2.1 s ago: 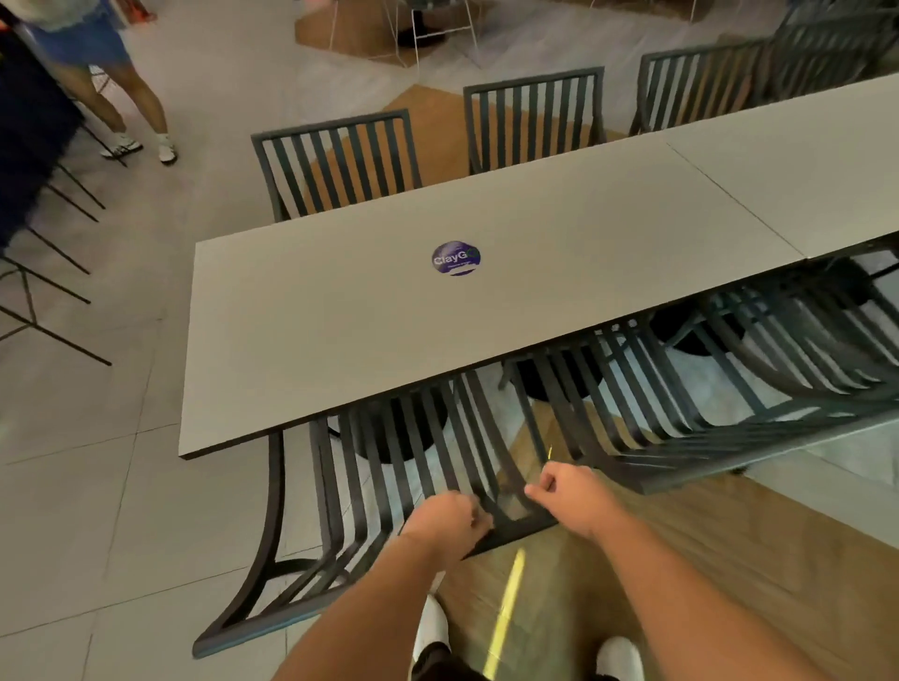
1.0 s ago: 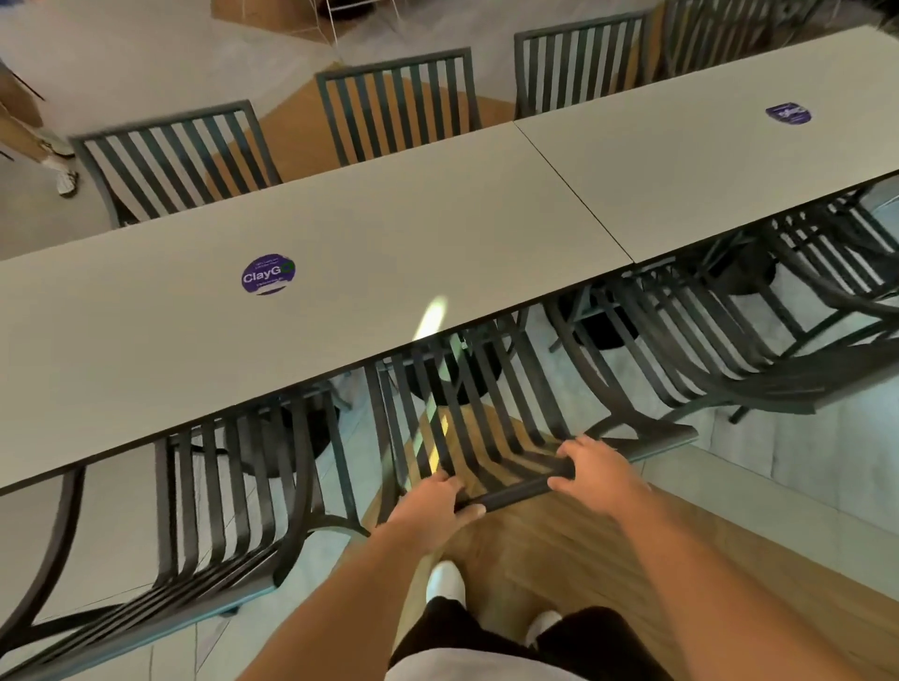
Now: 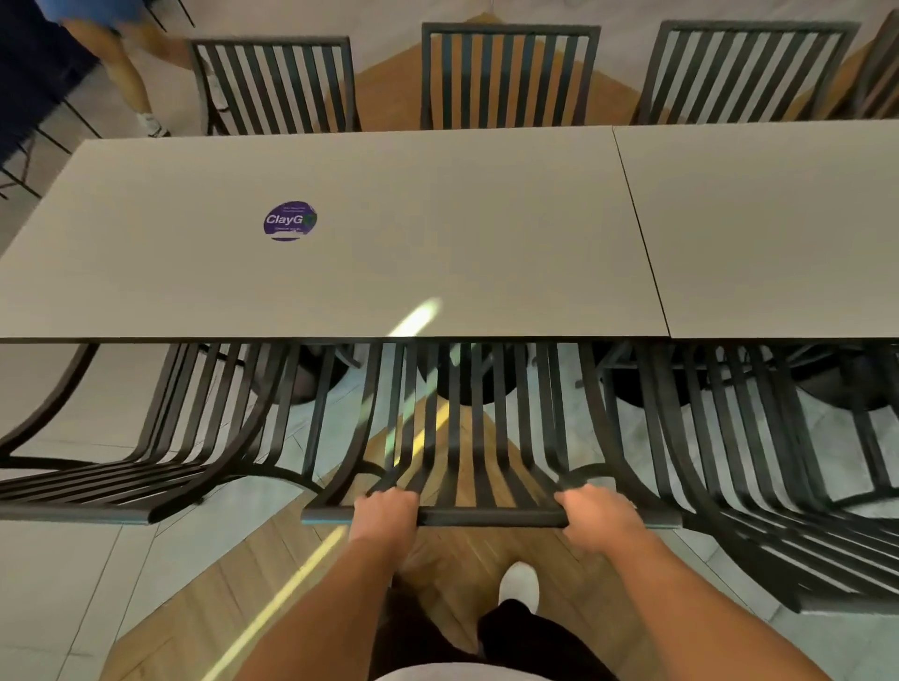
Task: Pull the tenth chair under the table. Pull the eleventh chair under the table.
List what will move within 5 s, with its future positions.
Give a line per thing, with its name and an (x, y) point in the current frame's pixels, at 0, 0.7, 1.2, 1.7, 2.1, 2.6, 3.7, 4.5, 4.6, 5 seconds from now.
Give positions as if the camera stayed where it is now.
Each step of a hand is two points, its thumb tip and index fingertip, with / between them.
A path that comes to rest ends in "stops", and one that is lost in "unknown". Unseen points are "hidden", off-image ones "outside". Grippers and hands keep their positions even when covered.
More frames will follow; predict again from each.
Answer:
dark slatted armchair: (480, 442) (476, 443) (477, 439) (494, 430) stops
dark slatted armchair: (766, 463) (766, 463) (766, 463) (766, 463) (766, 463) (766, 463) (749, 463) (768, 447) stops
left hand: (407, 511)/(411, 509) (396, 511)/(403, 506) (436, 527)/(418, 506) (537, 448)/(520, 455) (629, 478)/(600, 494) (850, 565)/(811, 556) (871, 613)/(844, 586) (861, 550)/(850, 545) (858, 542)/(846, 535) (860, 530)/(844, 525)
right hand: (574, 520)/(562, 510) (557, 525)/(551, 514) (533, 545)/(542, 511) (629, 484)/(645, 502) (740, 545)/(749, 561) outside outside outside outside outside

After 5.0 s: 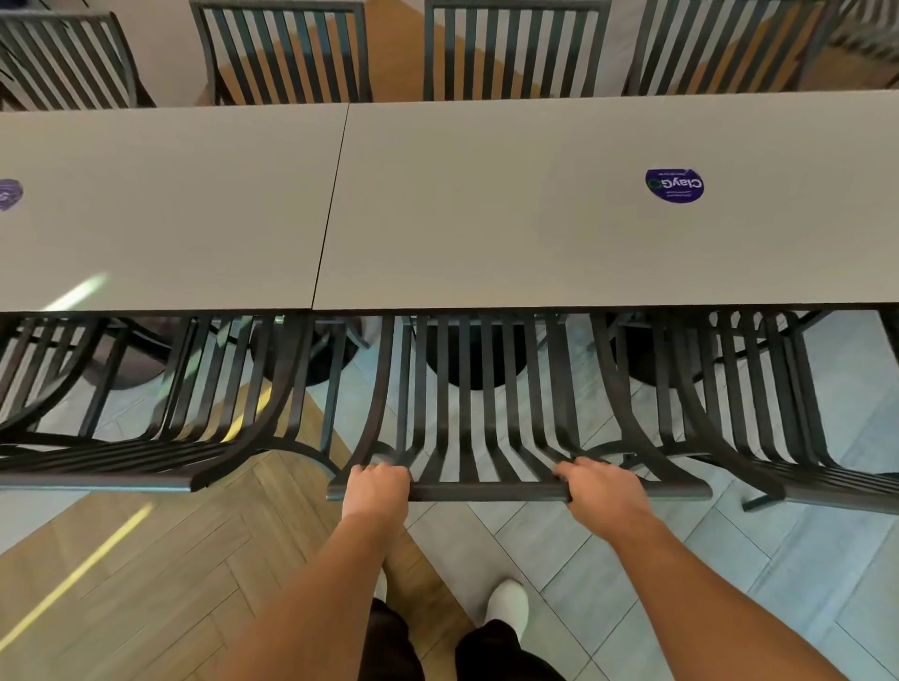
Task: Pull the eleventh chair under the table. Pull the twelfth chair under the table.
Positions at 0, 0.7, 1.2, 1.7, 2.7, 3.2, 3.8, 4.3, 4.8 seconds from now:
dark slatted armchair: (773, 414) (773, 414) (773, 414) (773, 414) (773, 414) (773, 414) (756, 422) (751, 424) (773, 419)
left hand: (401, 487)/(401, 483) (385, 487)/(391, 482) (387, 486)/(390, 483) (451, 502)/(434, 485) (731, 409)/(704, 420) outside/(862, 467) outside/(856, 490) (858, 493)/(850, 482) (888, 484)/(878, 472)
right hand: (569, 491)/(555, 466) (558, 487)/(542, 470) (558, 488)/(544, 469) (538, 500)/(556, 480) (881, 470)/(879, 477) outside outside outside outside

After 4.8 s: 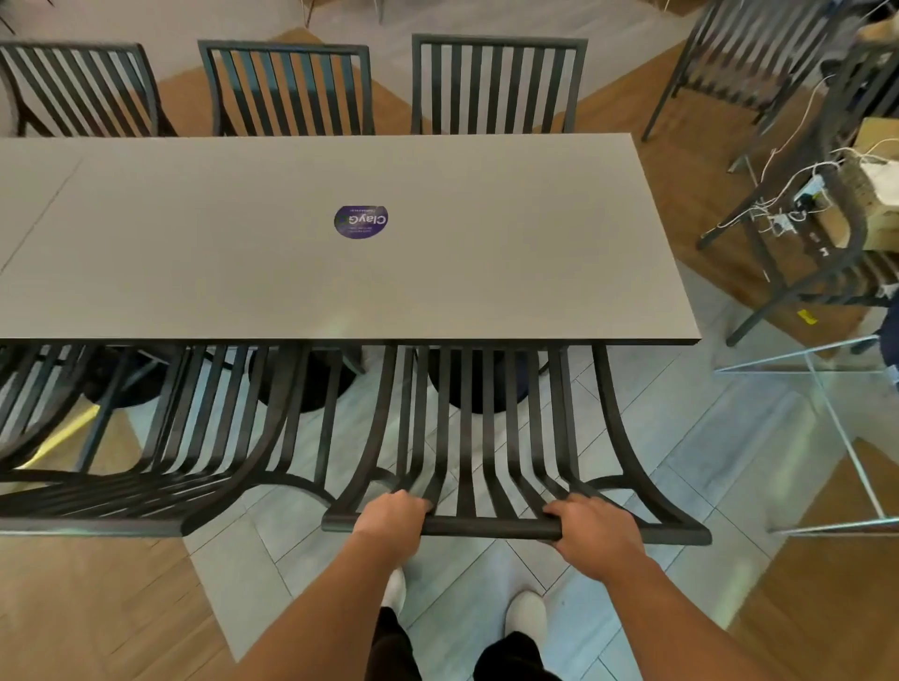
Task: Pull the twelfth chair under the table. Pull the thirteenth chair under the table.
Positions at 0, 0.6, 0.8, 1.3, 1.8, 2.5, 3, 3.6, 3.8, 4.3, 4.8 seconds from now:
dark slatted armchair: (494, 449) (505, 452) (507, 448) (510, 443) (533, 431) stops
left hand: (409, 522)/(427, 509) (415, 524)/(437, 510) (420, 524)/(442, 509) (485, 527)/(463, 499) (548, 447)/(533, 460) (788, 397)/(769, 416) (778, 280)/(764, 304) (706, 126)/(693, 147) (681, 86)/(671, 106) (649, 24)/(649, 42) (547, 10)/(552, 26)
right hand: (543, 531)/(541, 500) (550, 536)/(552, 503) (553, 533)/(556, 502) (557, 518)/(569, 495) (664, 454)/(672, 466) (876, 408)/outside (854, 294)/(860, 304) (765, 110)/(772, 117) (736, 85)/(744, 91) (681, 3)/(683, 11) outside

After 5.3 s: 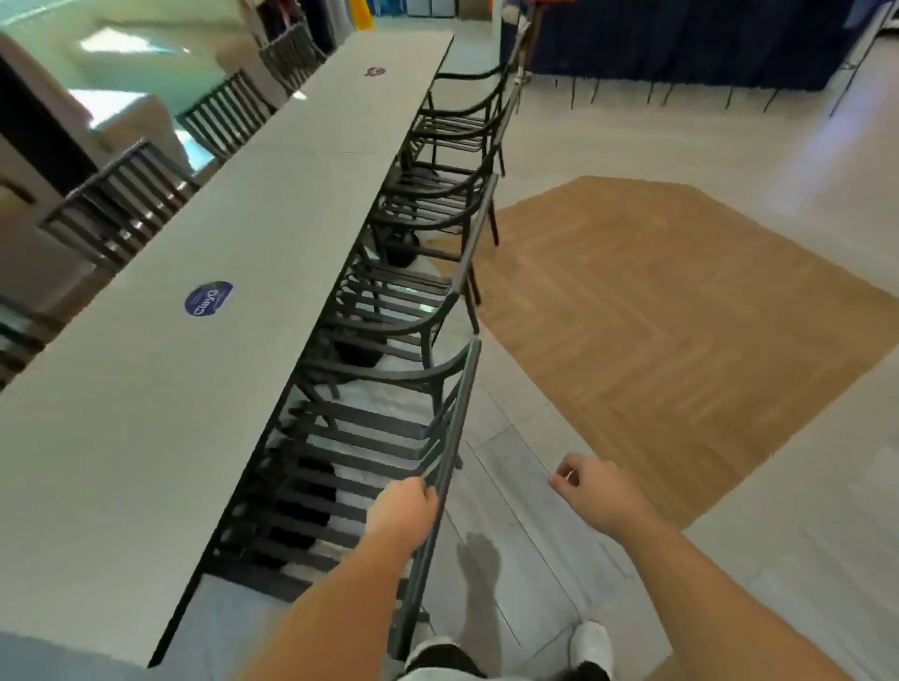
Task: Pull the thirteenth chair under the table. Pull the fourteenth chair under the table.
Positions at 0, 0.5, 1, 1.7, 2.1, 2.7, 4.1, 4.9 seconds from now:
dark slatted armchair: (358, 477) (358, 477) (358, 477) (379, 484) (378, 483) (358, 488) (351, 501) (351, 501)
left hand: (428, 484)/(424, 503) (418, 532)/(420, 552) (391, 539)/(394, 555) (445, 494)/(430, 527) (426, 538)/(424, 537) (390, 539)/(384, 540) (393, 364)/(397, 382) (414, 270)/(419, 282)
right hand: (552, 474)/(563, 482) (508, 444)/(516, 444) (438, 444)/(440, 437) (462, 428)/(446, 426) (451, 414)/(441, 416) (424, 412)/(420, 414) (431, 306)/(441, 307) (454, 230)/(458, 233)

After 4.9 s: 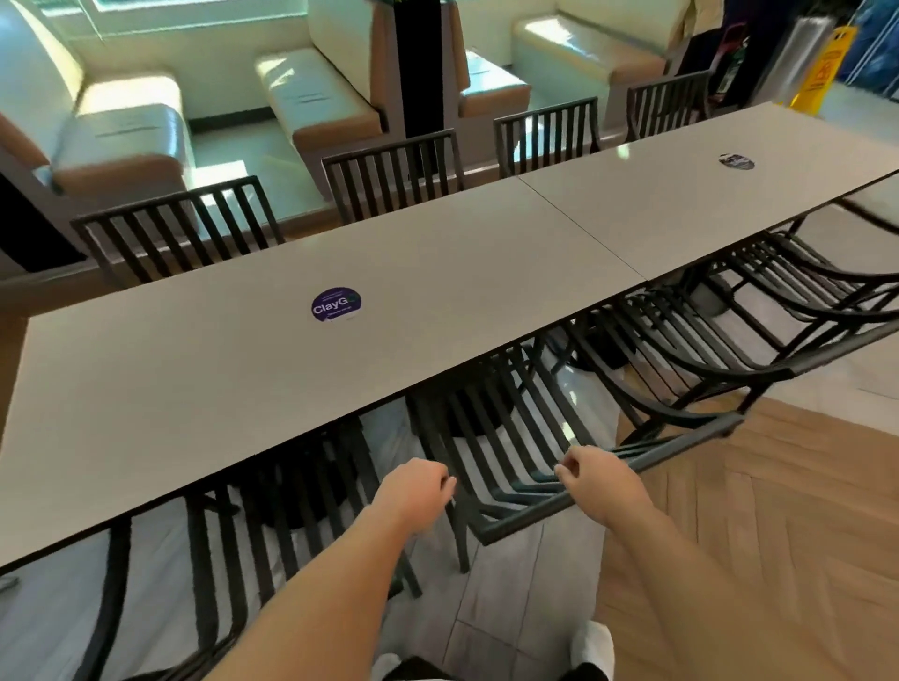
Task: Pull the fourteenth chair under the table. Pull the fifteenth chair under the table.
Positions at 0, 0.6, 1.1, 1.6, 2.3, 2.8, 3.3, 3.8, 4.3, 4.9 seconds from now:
dark slatted armchair: (541, 435) (541, 435) (531, 444) (527, 452) (539, 439) (542, 436) (539, 433) (521, 423) stops
left hand: (452, 474)/(440, 496) (541, 464)/(533, 483) (572, 476)/(544, 491) (546, 506)/(543, 498) (564, 480)/(563, 472) (571, 474)/(567, 464) (589, 467)/(579, 464) (641, 398)/(618, 403) (703, 353)/(690, 363) (837, 332)/(825, 343)
right hand: (558, 467)/(563, 473) (632, 444)/(635, 445) (638, 471)/(629, 455) (653, 455)/(653, 455) (664, 426)/(659, 423) (665, 412)/(651, 407) (666, 420)/(657, 410) (672, 380)/(669, 378) (772, 326)/(780, 341) (875, 311)/(877, 322)

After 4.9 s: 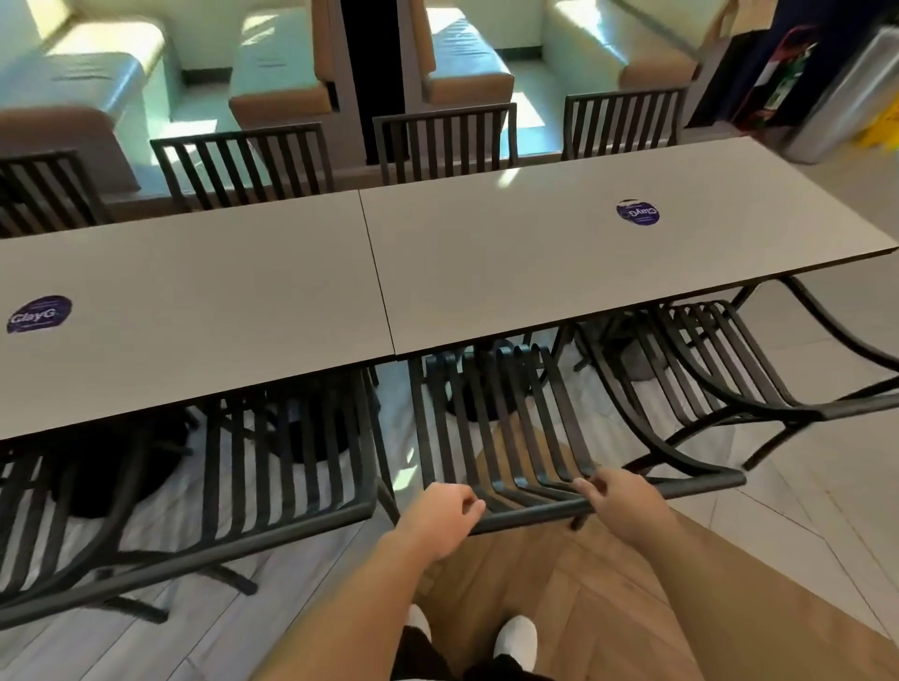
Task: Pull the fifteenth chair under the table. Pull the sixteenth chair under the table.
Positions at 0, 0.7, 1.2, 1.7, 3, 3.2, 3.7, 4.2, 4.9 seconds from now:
dark slatted armchair: (527, 435) (523, 447) (534, 437) (544, 423) (537, 413) stops
dark slatted armchair: (737, 365) (737, 365) (737, 365) (737, 365) (737, 365) (737, 365) (737, 365) (741, 380) (728, 385)
left hand: (483, 500)/(479, 507) (503, 527)/(505, 506) (518, 504)/(530, 474) (531, 473)/(542, 449) (689, 370)/(676, 382) (753, 362)/(738, 374) (884, 381)/(860, 389) (894, 413)/(867, 404) (862, 402)/(844, 394)
right hand: (575, 478)/(586, 490) (607, 510)/(608, 492) (654, 476)/(642, 473) (657, 442)/(640, 429) (795, 358)/(805, 380) (848, 362)/(857, 382) outside outside outside

